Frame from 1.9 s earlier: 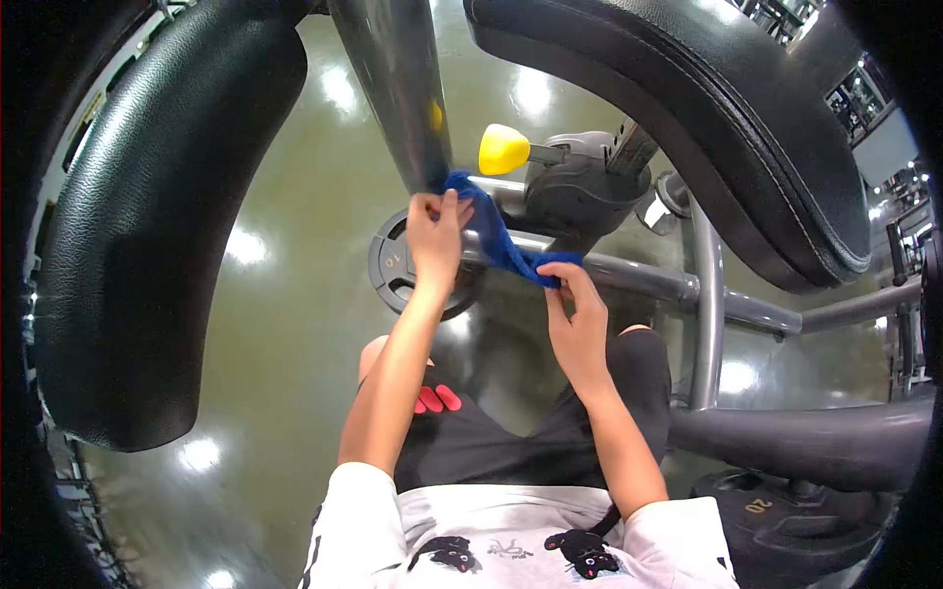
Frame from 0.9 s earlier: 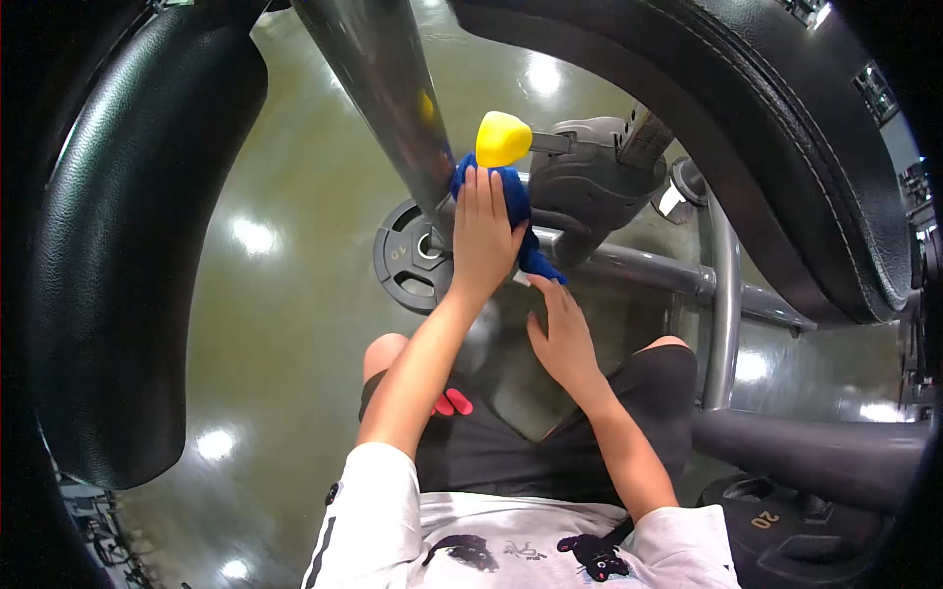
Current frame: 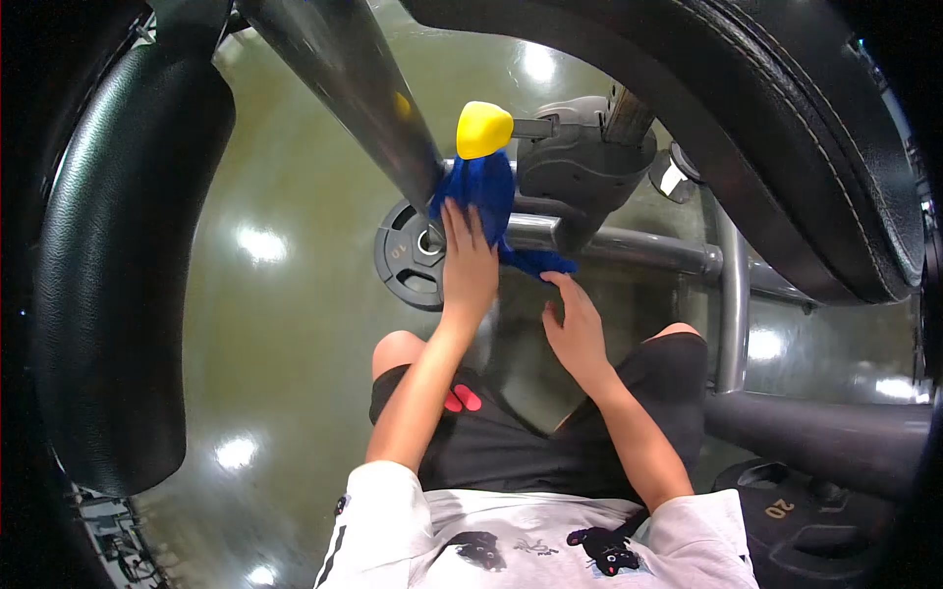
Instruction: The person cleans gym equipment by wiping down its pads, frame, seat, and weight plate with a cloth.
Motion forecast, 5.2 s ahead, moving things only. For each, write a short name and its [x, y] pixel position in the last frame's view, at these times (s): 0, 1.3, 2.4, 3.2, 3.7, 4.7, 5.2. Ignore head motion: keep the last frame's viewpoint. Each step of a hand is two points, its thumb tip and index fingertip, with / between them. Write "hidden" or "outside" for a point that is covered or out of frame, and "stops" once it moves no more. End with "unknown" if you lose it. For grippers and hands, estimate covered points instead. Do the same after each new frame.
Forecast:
blue cleaning cloth: [491, 199] [497, 202] [501, 206] [547, 197] [561, 116] [569, 158] [572, 157]
left hand: [492, 243]/[473, 208] [514, 230]/[490, 200] [505, 216]/[491, 212] [526, 222]/[503, 208] [620, 155]/[586, 143] [612, 221]/[594, 205] [634, 214]/[630, 190]
right hand: [551, 304]/[549, 275] [544, 297]/[540, 267] [566, 289]/[558, 267] [607, 257]/[643, 216] [648, 137]/[651, 112] [649, 224]/[673, 180] [653, 137]/[664, 125]

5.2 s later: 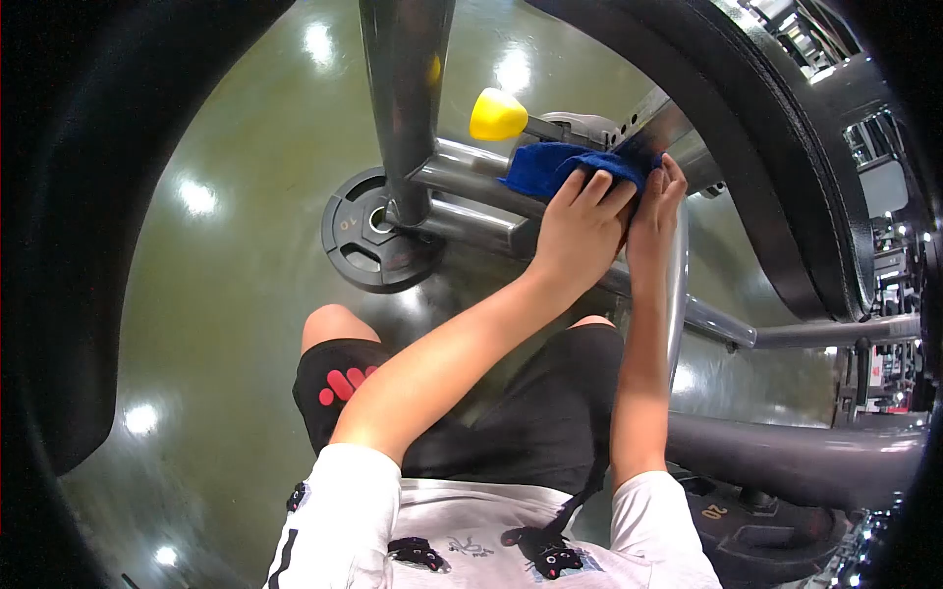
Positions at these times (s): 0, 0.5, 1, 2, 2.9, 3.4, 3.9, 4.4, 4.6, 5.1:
blue cleaning cloth: [575, 166] [587, 164] [591, 167] [582, 152] [582, 129] [570, 171] [537, 131] [519, 171] [517, 168] [514, 116]
left hand: [619, 230]/[620, 208] [613, 224]/[609, 203] [607, 218]/[589, 202] [606, 207]/[579, 174] [621, 178]/[587, 144] [574, 234]/[567, 213] [523, 164]/[517, 141] [488, 184]/[481, 162] [487, 187]/[477, 165] [499, 140]/[493, 133]
right hand: [656, 169]/[661, 161] [643, 187]/[665, 175] [651, 201]/[668, 179] [663, 190]/[661, 167] [669, 154]/[643, 135] [594, 221]/[626, 189] [534, 154]/[566, 121] [551, 152]/[578, 121] [549, 169]/[572, 133] [521, 150]/[533, 103]

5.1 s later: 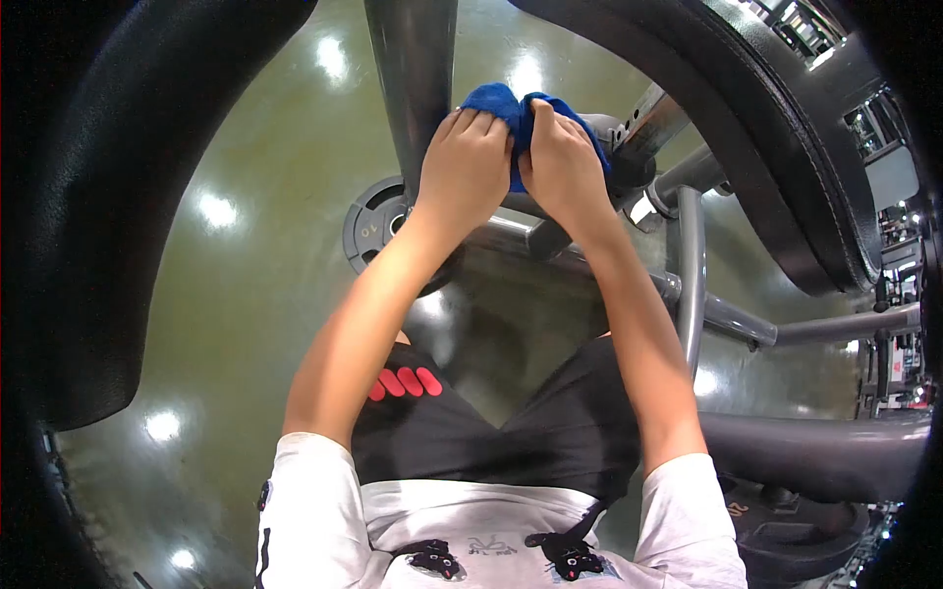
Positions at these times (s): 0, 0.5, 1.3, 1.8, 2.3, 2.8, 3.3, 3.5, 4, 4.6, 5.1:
blue cleaning cloth: [520, 118] [537, 110] [523, 146] [473, 132] outside outside [419, 114] [431, 163] [434, 182] [470, 160] [468, 163]
left hand: [507, 141]/[501, 134] [535, 124]/[524, 119] [491, 97]/[494, 108] [403, 148]/[407, 140] outside [446, 34]/outside [431, 161]/[412, 132] [436, 195]/[422, 165] [425, 179]/[415, 145] [509, 205]/[495, 146] [536, 225]/[522, 151]
right hand: [529, 150]/[537, 105] [542, 143]/[552, 107] [554, 150]/[545, 118] [546, 135]/[541, 102] outside outside [366, 157]/[402, 136] [400, 194]/[426, 165] [448, 276]/[465, 241] [494, 294]/[515, 248] [482, 324]/[487, 294]

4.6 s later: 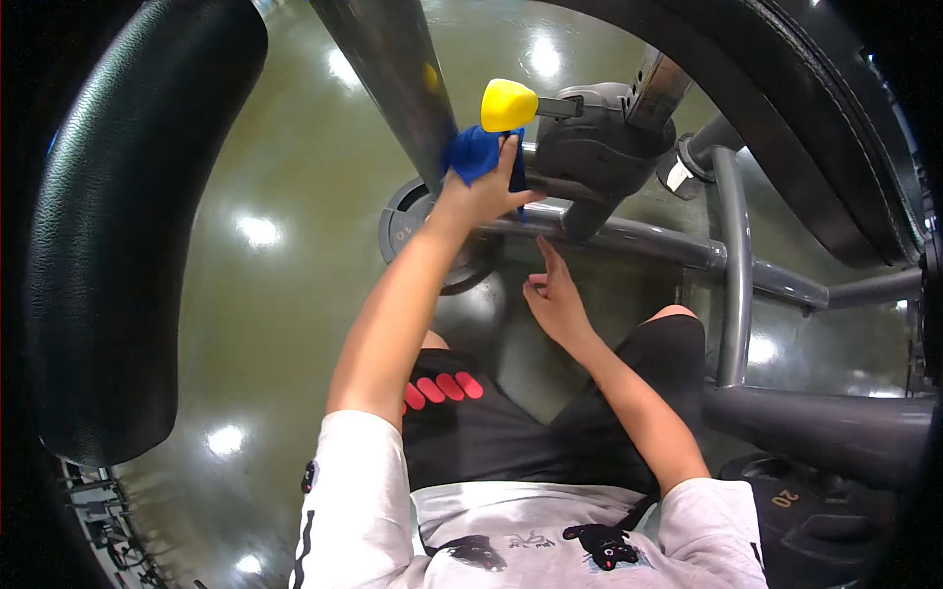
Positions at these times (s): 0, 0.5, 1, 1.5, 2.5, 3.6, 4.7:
blue cleaning cloth: [483, 152] [481, 156] [531, 178] [549, 180] [521, 206] [580, 239] [503, 199]
left hand: [532, 192]/[506, 133] [563, 210]/[534, 134] [539, 194]/[515, 134] [564, 181]/[531, 136] [523, 225]/[489, 201] [560, 260]/[542, 228] [498, 323]/[497, 313]
right hand: [528, 286]/[545, 235] [521, 318]/[523, 286] [506, 227]/[522, 201] [547, 247]/[578, 197] [561, 275]/[577, 227] [575, 274]/[607, 236] [502, 239]/[493, 203]

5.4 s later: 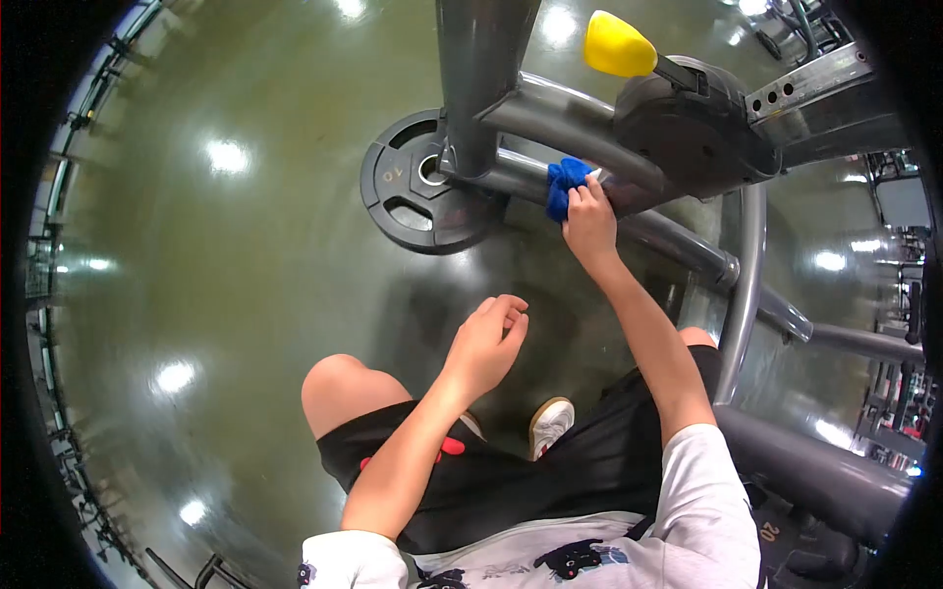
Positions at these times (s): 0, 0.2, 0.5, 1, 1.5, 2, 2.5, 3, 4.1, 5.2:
blue cleaning cloth: [567, 184] [536, 171] [500, 175] [548, 190] [548, 175] [533, 177] [538, 175] [526, 172] [511, 236] [427, 226]
left hand: [521, 317]/[519, 306] [517, 321]/[515, 309] [517, 324]/[514, 312] [518, 321]/[515, 311] [524, 321]/[520, 309] [537, 319]/[536, 308] [222, 466]/[221, 403] [184, 213]/[208, 196] [381, 226]/[382, 220] [389, 274]/[394, 277]
right hand: [573, 206]/[574, 188] [534, 181]/[552, 153] [504, 180]/[506, 143] [539, 218]/[544, 195] [551, 177]/[568, 153] [542, 199]/[537, 157] [538, 163]/[546, 147] [534, 164]/[538, 142] [507, 230]/[510, 202] [437, 234]/[432, 229]

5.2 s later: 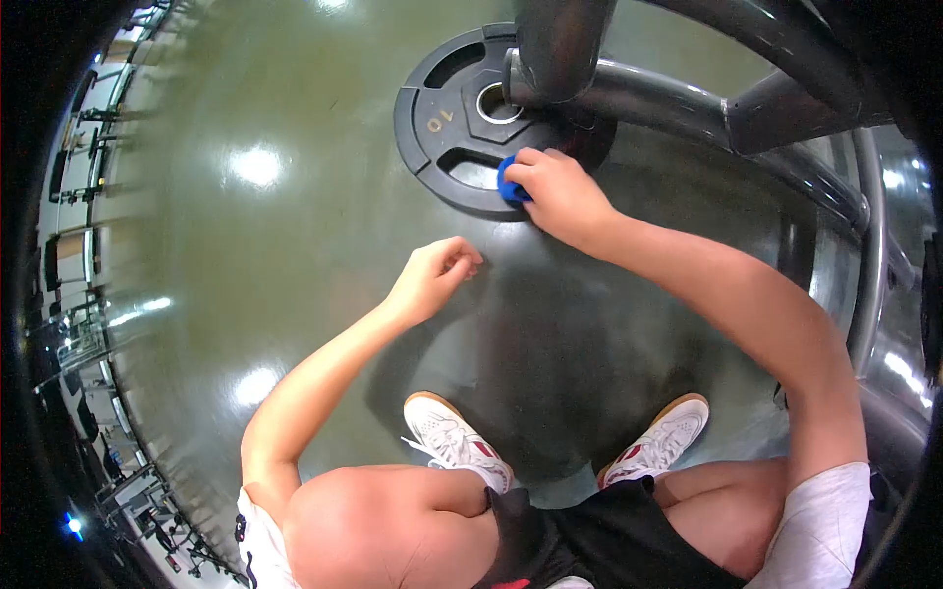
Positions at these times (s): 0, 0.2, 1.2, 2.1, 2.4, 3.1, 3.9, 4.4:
blue cleaning cloth: [510, 181] [523, 181] [585, 156] [582, 148] [571, 181] [626, 200] [521, 256] [506, 253]
left hand: [467, 260]/[474, 262] [468, 255]/[474, 259] [475, 265]/[482, 265] [484, 277]/[490, 279] [492, 284]/[498, 282] [489, 275]/[495, 274] [479, 258]/[492, 242] [467, 262]/[466, 240]
right hand: [528, 191]/[518, 185] [527, 169]/[511, 150] [595, 159]/[579, 140] [590, 152]/[579, 125] [588, 185]/[574, 157] [618, 168]/[612, 176] [535, 277]/[519, 216] [566, 225]/[544, 219]

